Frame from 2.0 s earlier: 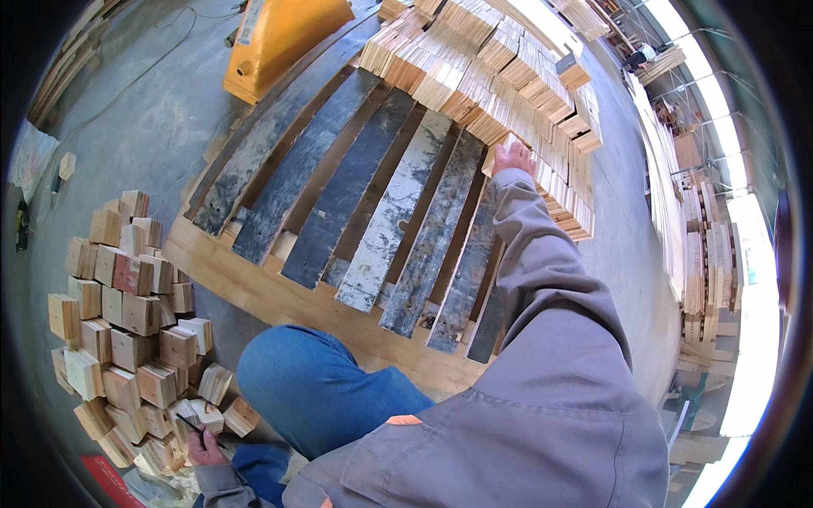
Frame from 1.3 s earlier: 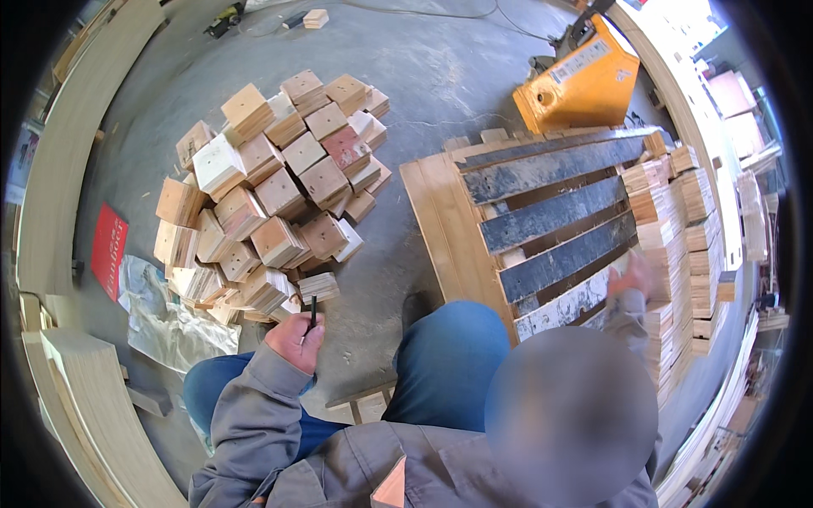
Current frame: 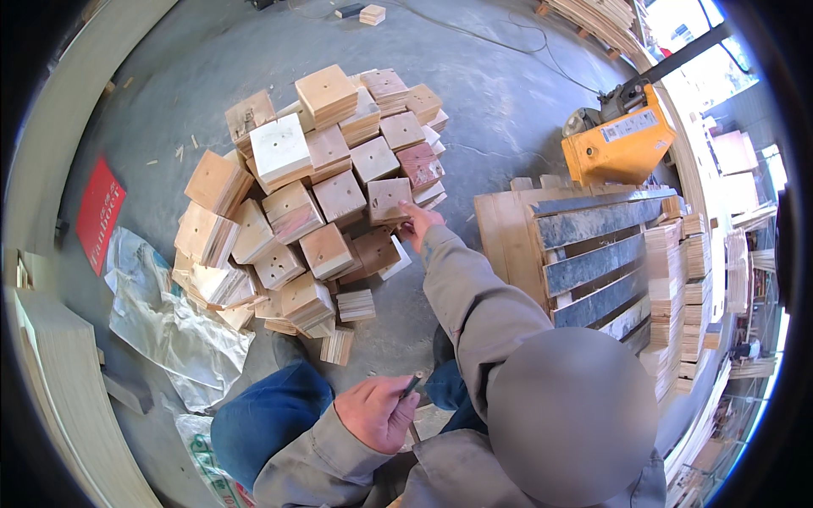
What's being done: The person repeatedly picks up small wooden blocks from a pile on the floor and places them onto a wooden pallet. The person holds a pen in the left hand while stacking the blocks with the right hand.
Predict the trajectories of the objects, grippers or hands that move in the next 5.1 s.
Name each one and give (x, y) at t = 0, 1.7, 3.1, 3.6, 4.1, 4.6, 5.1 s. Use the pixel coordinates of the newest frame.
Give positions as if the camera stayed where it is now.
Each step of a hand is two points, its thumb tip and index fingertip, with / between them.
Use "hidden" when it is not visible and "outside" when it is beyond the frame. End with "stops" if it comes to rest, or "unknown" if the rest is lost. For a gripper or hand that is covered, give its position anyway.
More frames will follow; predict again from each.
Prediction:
dark pen: (410, 386) (353, 319) (416, 348) (429, 391) (409, 396) (377, 354) (372, 341)
beige plywood block: (390, 201) (662, 335) hidden hidden hidden hidden hidden
red-topped plywood block: (420, 165) (420, 165) (420, 165) (422, 167) (427, 173) (617, 245) (655, 317)
left hand: (412, 396)/(408, 386) (358, 336)/(357, 330) (420, 368)/(416, 356) (421, 402)/(419, 388) (410, 406)/(405, 399) (392, 371)/(390, 362) (380, 358)/(380, 349)
right hand: (401, 203)/(406, 208) (637, 338)/(654, 327) (584, 240)/(602, 216) (420, 197)/(449, 158) (426, 191)/(450, 162) (606, 261)/(622, 235) (656, 315)/(663, 307)

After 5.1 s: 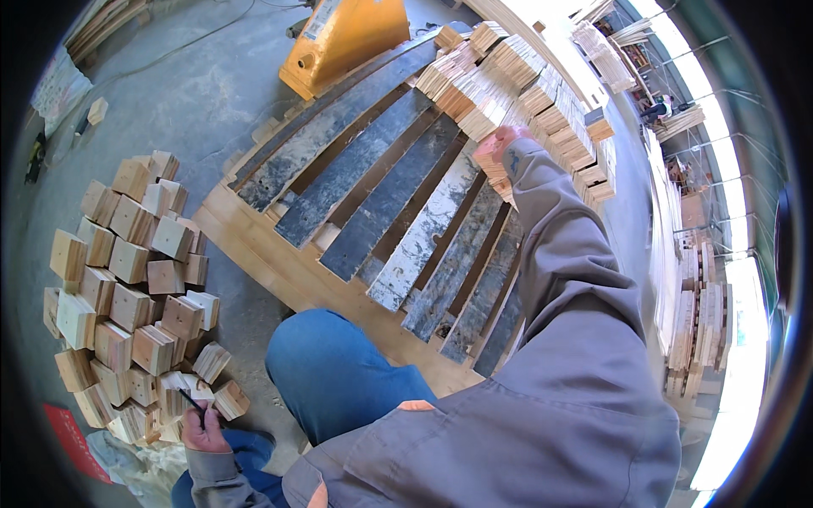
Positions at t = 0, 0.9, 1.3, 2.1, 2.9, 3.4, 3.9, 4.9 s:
dark pen: (193, 404) (195, 400) (194, 401) (207, 413) (186, 464) (184, 467) (196, 458) (193, 400)
white-topped plywood block: (75, 320) (75, 320) (75, 320) (75, 320) (75, 320) (71, 315) (168, 240) (469, 131)
left hand: (207, 412)/(206, 404) (208, 409)/(207, 401) (208, 411)/(207, 403) (215, 418)/(211, 413) (197, 468)/(175, 458) (200, 478)/(174, 467) (208, 462)/(196, 458) (207, 407)/(208, 401)
right hand: (496, 150)/(501, 137) (474, 154)/(485, 143) (473, 162)/(481, 149) (350, 200)/(338, 176) (118, 283)/(125, 240) (80, 336)/(70, 285) (174, 245)/(183, 202) (470, 128)/(488, 106)

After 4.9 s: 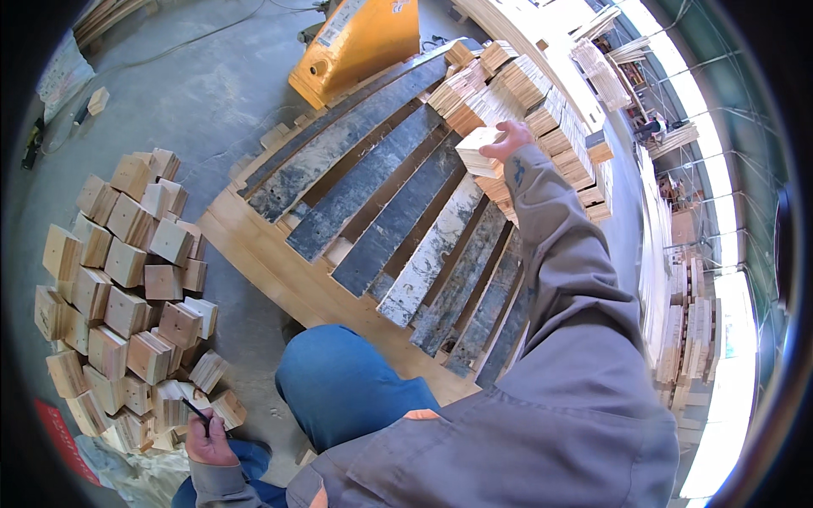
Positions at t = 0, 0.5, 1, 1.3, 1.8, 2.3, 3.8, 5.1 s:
dark pen: (197, 413) (200, 407) (202, 405) (202, 406) (201, 415) (223, 430) (201, 487) (173, 440)
pink-streaked plywood block: (108, 352) (108, 352) (108, 352) (108, 352) (108, 352) (108, 352) (115, 344) (209, 263)
left hand: (212, 420)/(212, 414) (213, 415)/(213, 410) (216, 414)/(216, 410) (216, 414)/(216, 409) (216, 424)/(216, 416) (236, 442)/(227, 434) (215, 495)/(193, 490) (188, 444)/(184, 437)
right hand: (482, 149)/(500, 128) (471, 152)/(471, 136) (450, 163)/(451, 155) (456, 162)/(458, 154) (442, 164)/(444, 156) (285, 245)/(278, 214) (123, 345)/(140, 323) (240, 272)/(237, 221)

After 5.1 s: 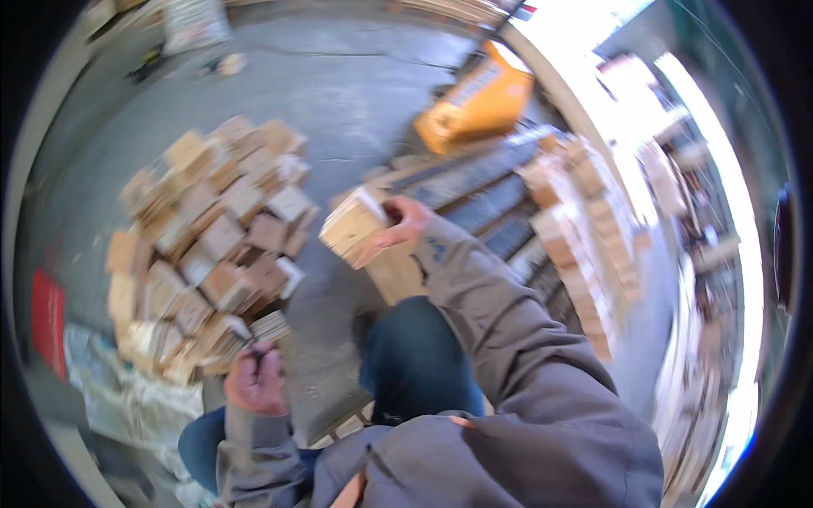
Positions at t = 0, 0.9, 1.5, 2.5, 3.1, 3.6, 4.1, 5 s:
dark pen: (252, 349) (278, 333) (281, 330) (282, 332) (285, 333) (286, 333) (280, 335) (310, 364)
pink-streaked plywood block: (356, 226) (498, 242) (490, 262) (540, 197) (533, 186) (538, 200) (537, 200) hidden
left hand: (267, 357)/(265, 350) (290, 339)/(288, 334) (292, 342)/(292, 337) (292, 344)/(289, 340) (295, 344)/(292, 339) (295, 344)/(293, 340) (293, 348)/(290, 343) (320, 373)/(310, 361)
right hand: (378, 243)/(378, 209) (488, 271)/(517, 233) (482, 272)/(499, 256) (537, 209)/(552, 188) (527, 196)/(524, 179) (542, 204)/(544, 196) (546, 202)/(547, 195) (335, 194)/(344, 161)

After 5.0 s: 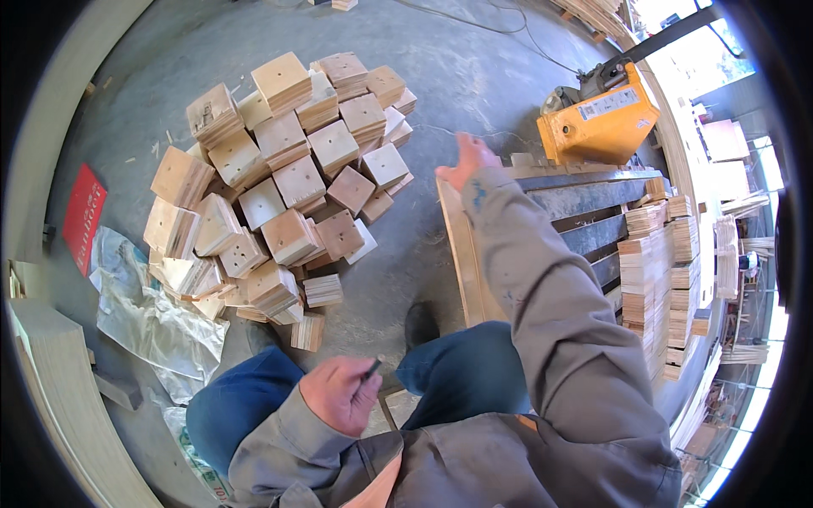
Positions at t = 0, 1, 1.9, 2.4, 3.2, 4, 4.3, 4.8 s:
dark pen: (370, 371) (348, 390) (342, 333) (345, 328) (395, 355) (295, 413) (284, 410) (324, 391)
pale plywood block: (385, 166) (406, 145) (629, 220) (627, 228) hidden hidden hidden hidden
tan plywood block: (282, 83) (282, 83) (282, 83) (282, 83) (282, 83) (282, 83) (288, 78) (499, 204)
left hand: (377, 383)/(371, 369) (364, 393)/(356, 378) (352, 349)/(349, 343) (353, 346)/(349, 340) (390, 375)/(386, 363) (299, 423)/(281, 407) (291, 422)/(273, 404) (336, 402)/(335, 394)
right hand: (442, 171)/(461, 136) (411, 155)/(426, 136) (634, 212)/(635, 209) (630, 224)/(630, 213) (529, 247)/(535, 222) (286, 123)/(326, 66) (283, 106)/(326, 60) (516, 231)/(540, 180)

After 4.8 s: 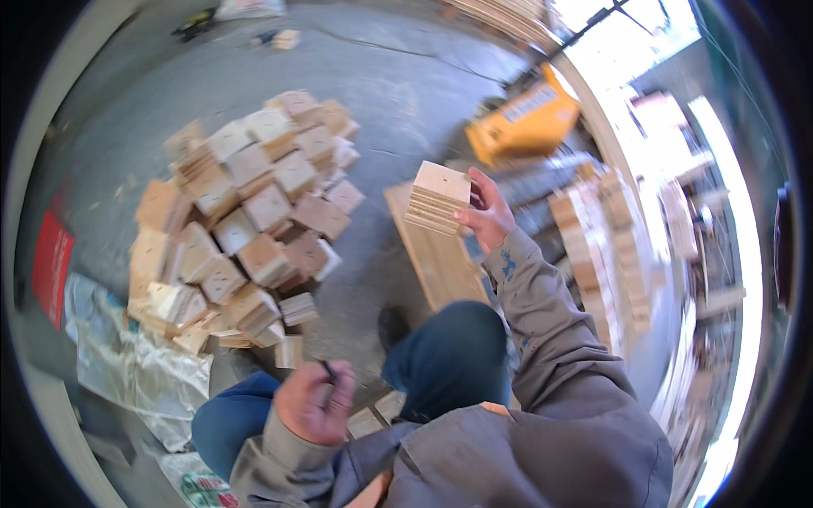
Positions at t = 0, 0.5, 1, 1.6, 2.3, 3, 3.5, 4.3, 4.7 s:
dark pen: (328, 371) (286, 312) (264, 296) (262, 299) (248, 303) (292, 331) (345, 333) (334, 373) (346, 394)
tan plywood block: (438, 198) (572, 354) (590, 383) (597, 384) (604, 383) stops
left hand: (340, 380)/(338, 371) (299, 329)/(298, 321) (274, 314)/(272, 311) (272, 320)/(269, 318) (257, 316)/(255, 316) (305, 332)/(298, 328) (355, 356)/(348, 342) (340, 389)/(333, 374) (346, 410)/(339, 392)
right hand: (457, 217)/(469, 174) (572, 375)/(574, 351) (581, 393)/(603, 377) (588, 393)/(610, 380) (590, 385)/(602, 397) (580, 389)/(593, 398) (536, 280)/(545, 266) (271, 267)/(293, 248) (276, 264)/(295, 254)

